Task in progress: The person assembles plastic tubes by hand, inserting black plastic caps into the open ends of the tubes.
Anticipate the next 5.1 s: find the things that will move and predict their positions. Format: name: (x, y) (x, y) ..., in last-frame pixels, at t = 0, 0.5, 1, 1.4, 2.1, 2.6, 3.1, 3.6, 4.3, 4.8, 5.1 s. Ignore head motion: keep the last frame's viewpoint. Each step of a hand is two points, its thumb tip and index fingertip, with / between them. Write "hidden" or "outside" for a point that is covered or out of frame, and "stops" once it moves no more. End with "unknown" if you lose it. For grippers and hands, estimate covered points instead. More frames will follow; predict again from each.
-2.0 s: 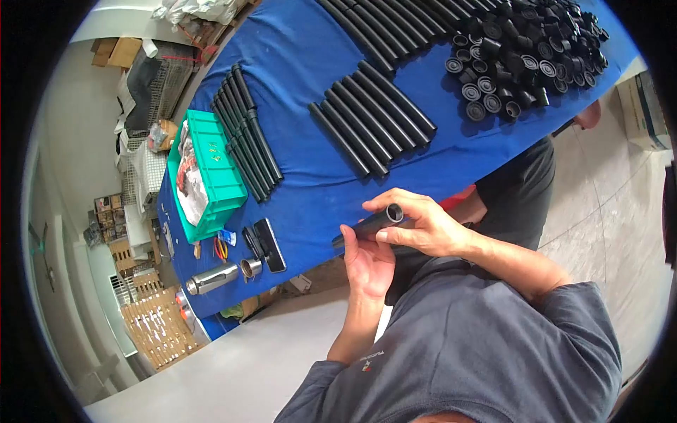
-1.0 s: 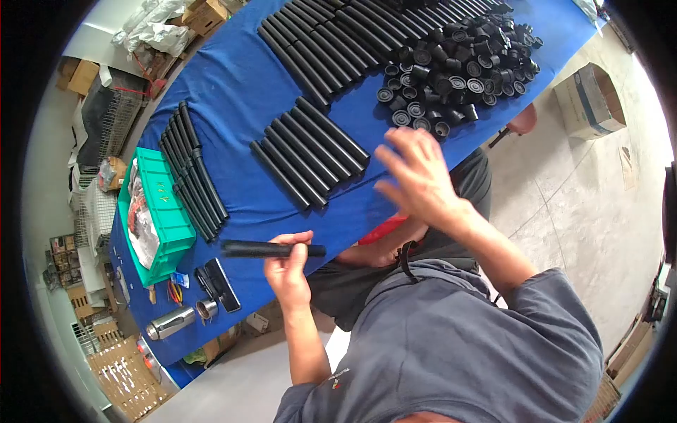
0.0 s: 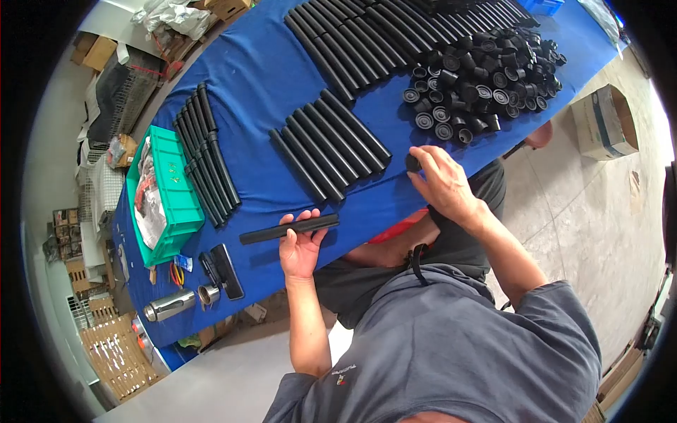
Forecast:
black plastic tube: (290, 228) (314, 242) (332, 263) (317, 262) (304, 241) (304, 245) (302, 245) (318, 227) stops
black plastic cap: (414, 163) (412, 166) (412, 166) (412, 166) (375, 222) (375, 233) (369, 231) (379, 221) (381, 221) (376, 221) (376, 224)
left hand: (289, 233)/(289, 215) (300, 247)/(310, 229) (320, 269)/(333, 249) (309, 262)/(322, 247) (324, 240)/(311, 218) (326, 241)/(314, 227) (327, 236)/(317, 228) (294, 232)/(294, 217) (300, 232)/(297, 219) (297, 235)/(295, 224) (302, 232)/(299, 218)
right hand: (414, 177)/(413, 149) (375, 249)/(362, 209) (347, 269)/(352, 245) (374, 233)/(379, 189) (379, 234)/(372, 211) (376, 246)/(366, 220) (369, 243)/(361, 218) (368, 233)/(367, 215) (368, 235)/(368, 219) (362, 231)/(361, 220) (366, 236)/(362, 214)

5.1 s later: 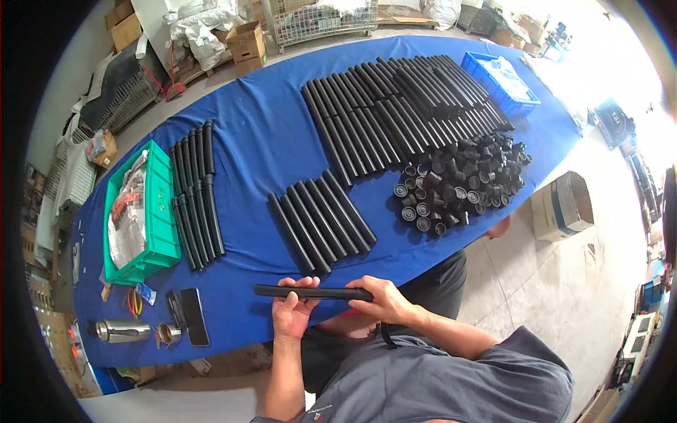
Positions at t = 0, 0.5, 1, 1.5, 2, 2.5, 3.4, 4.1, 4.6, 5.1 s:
right hand: (352, 304)/(349, 286) (352, 306)/(348, 292) (348, 308)/(348, 291) (347, 312)/(345, 294) (345, 314)/(346, 295) (369, 316)/(364, 276) (346, 304)/(346, 286) (342, 309)/(344, 294) stops

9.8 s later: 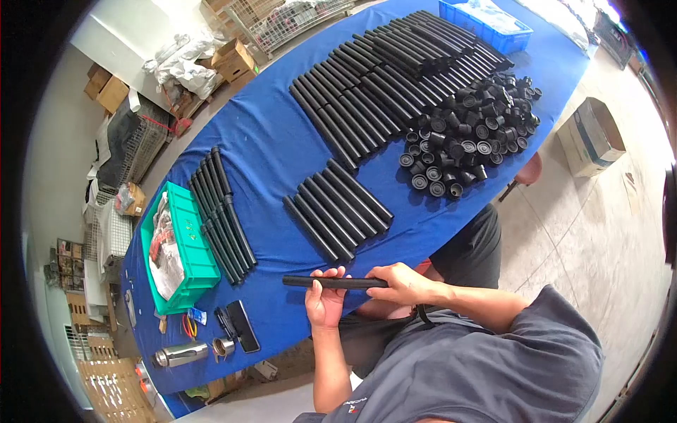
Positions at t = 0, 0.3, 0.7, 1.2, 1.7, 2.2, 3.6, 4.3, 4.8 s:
black plastic tube: (333, 282) (332, 282) (331, 280) (327, 279) (332, 280) (336, 283) (244, 227) stops
black plastic cap: (380, 283) (379, 282) (375, 282) (375, 272) (379, 267) (382, 268) (231, 196) stops
left hand: (313, 283)/(318, 273) (314, 282)/(318, 272) (314, 281)/(319, 269) (316, 282)/(314, 271) (284, 287)/(266, 275) (340, 294)/(334, 274) (248, 220)/(237, 206) (248, 219)/(235, 208) (297, 221)/(284, 206)
right hand: (369, 294)/(367, 280) (370, 293)/(368, 277) (371, 293)/(367, 275) (367, 283)/(362, 267) (370, 280)/(362, 263) (373, 281)/(365, 266) (373, 261)/(365, 249) stops

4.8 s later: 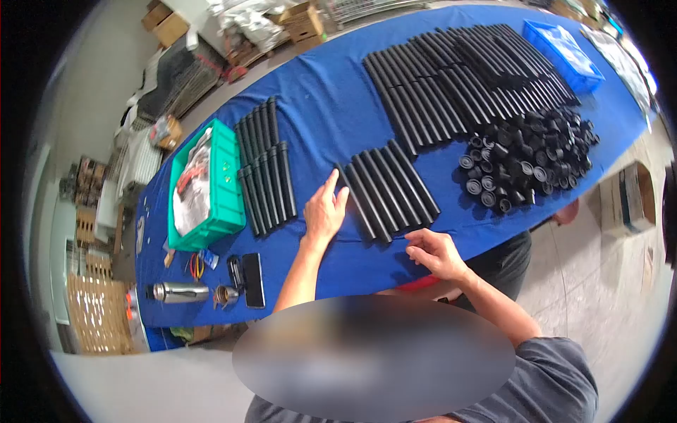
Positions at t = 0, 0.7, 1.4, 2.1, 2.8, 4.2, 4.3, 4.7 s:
black plastic tube: (357, 202) (342, 208) (344, 208) (345, 207) (353, 254) (341, 276) (354, 279) (365, 282)
left hand: (346, 190)/(336, 172) (346, 196)/(326, 181) (345, 196)/(328, 184) (345, 197)/(329, 183) (350, 234)/(347, 232) (338, 268)/(342, 265) (338, 268)/(353, 268) (340, 280)/(364, 275)
right hand: (409, 251)/(407, 239) (410, 252)/(411, 246) (517, 182)/(512, 157) (451, 225)/(455, 205) (388, 298)/(382, 263) (387, 306)/(382, 271) (389, 296)/(381, 272) (390, 291)/(383, 271)

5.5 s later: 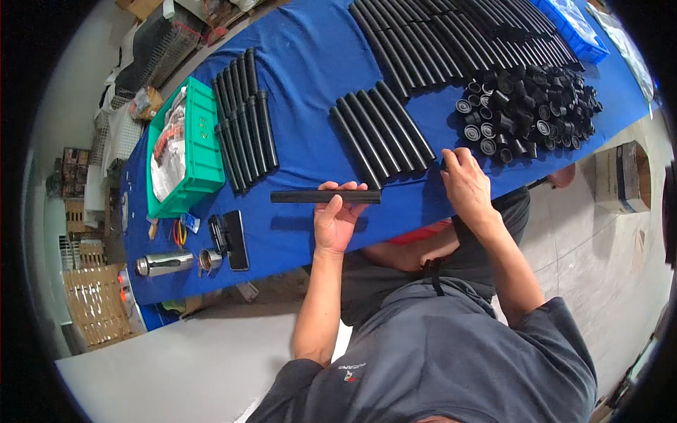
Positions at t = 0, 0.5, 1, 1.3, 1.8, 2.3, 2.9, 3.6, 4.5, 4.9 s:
black plastic tube: (326, 197) (330, 198) (332, 199) (332, 197) (336, 198) (345, 200) (348, 202) (346, 203) stops
black plastic cap: (447, 164) (396, 204) (397, 204) (397, 204) (400, 209) (407, 205) (409, 208) (406, 214) (406, 206) (402, 214)
left hand: (337, 199)/(333, 184) (343, 200)/(339, 187) (348, 201)/(343, 189) (351, 199)/(345, 187) (355, 202)/(350, 186) (333, 197)/(336, 187) (334, 201)/(334, 189) (335, 199)/(335, 190) stops
right hand: (444, 176)/(447, 153) (391, 214)/(388, 194) (394, 213)/(392, 193) (392, 215)/(390, 195) (386, 218)/(386, 197) (394, 213)/(394, 195) (393, 215)/(393, 206) (391, 226)/(395, 203) (391, 215)/(393, 201) (387, 221)/(390, 202)

